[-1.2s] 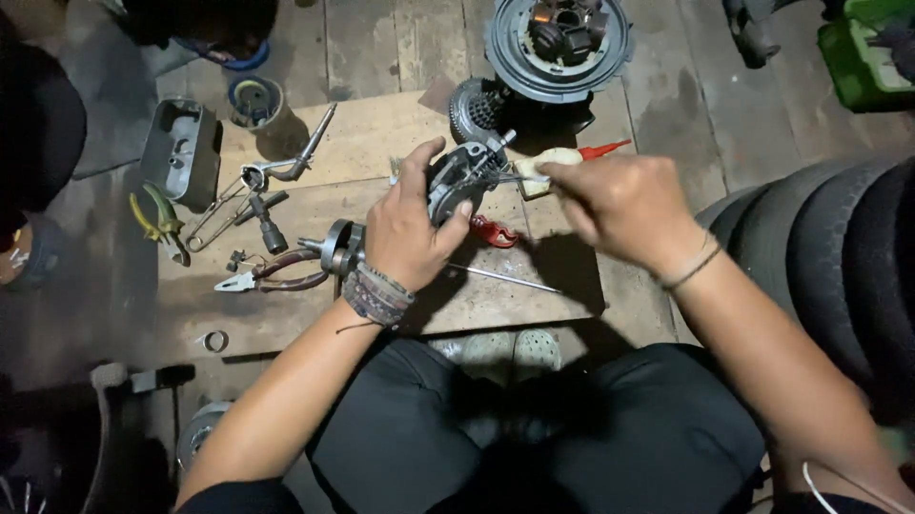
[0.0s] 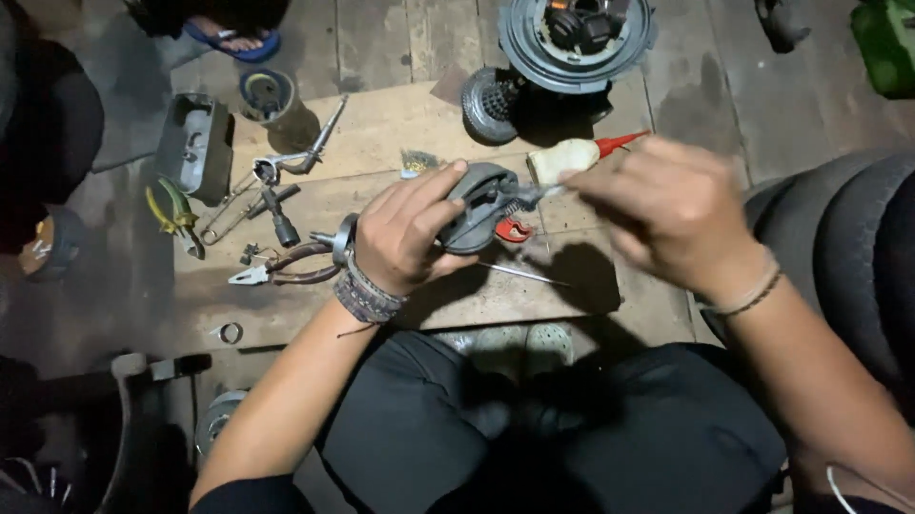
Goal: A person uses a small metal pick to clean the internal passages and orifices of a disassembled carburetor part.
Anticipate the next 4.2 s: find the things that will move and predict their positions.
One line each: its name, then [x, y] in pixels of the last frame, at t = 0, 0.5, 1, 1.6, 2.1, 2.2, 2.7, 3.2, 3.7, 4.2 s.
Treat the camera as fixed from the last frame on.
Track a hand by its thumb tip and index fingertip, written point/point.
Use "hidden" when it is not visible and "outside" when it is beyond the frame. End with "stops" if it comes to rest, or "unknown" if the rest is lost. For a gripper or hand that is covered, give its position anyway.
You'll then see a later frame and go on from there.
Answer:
grey metal carburetor part: [478, 207] [463, 191] [464, 171] [426, 162] [432, 167] [447, 172] [437, 164] [441, 171] [437, 167] [449, 171]
small thin metal pick: [552, 190] [538, 191] [543, 167] [489, 212] [512, 186] [510, 169] [486, 216] [512, 193] [517, 168] [514, 163]
left hand: [480, 262]/[453, 204] [478, 242]/[437, 179] [478, 211]/[438, 171] [440, 182]/[397, 157] [451, 197]/[405, 164] [463, 210]/[419, 170] [446, 185]/[410, 154] [457, 195]/[417, 162] [453, 196]/[410, 165] [464, 193]/[419, 169]
right hand: [589, 189]/[565, 188] [576, 203]/[556, 191] [574, 211]/[557, 185] [531, 225]/[511, 214] [550, 217]/[529, 192] [544, 216]/[524, 184] [529, 238]/[513, 220] [550, 219]/[531, 194] [556, 213]/[537, 180] [545, 209]/[525, 175]

